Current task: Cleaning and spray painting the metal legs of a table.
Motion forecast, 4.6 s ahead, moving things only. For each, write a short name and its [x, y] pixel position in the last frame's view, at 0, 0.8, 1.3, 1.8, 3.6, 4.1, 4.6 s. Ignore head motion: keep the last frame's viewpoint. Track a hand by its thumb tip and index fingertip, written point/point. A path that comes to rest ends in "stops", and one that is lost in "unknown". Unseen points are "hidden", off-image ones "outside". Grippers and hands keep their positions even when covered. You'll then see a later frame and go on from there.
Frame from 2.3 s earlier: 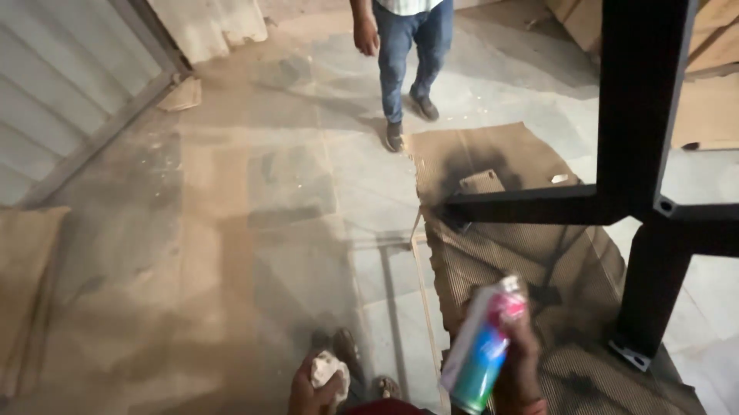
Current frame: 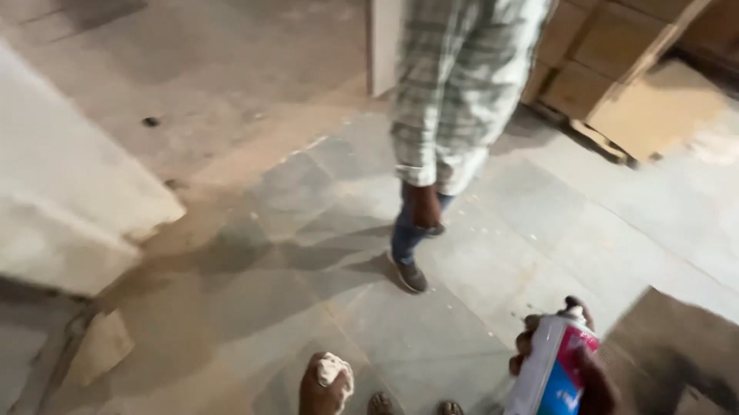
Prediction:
crumpled white rag: [335, 375] outside outside outside outside outside outside
left hand: [304, 388]/[311, 379] [388, 406]/[392, 399] outside outside outside outside outside

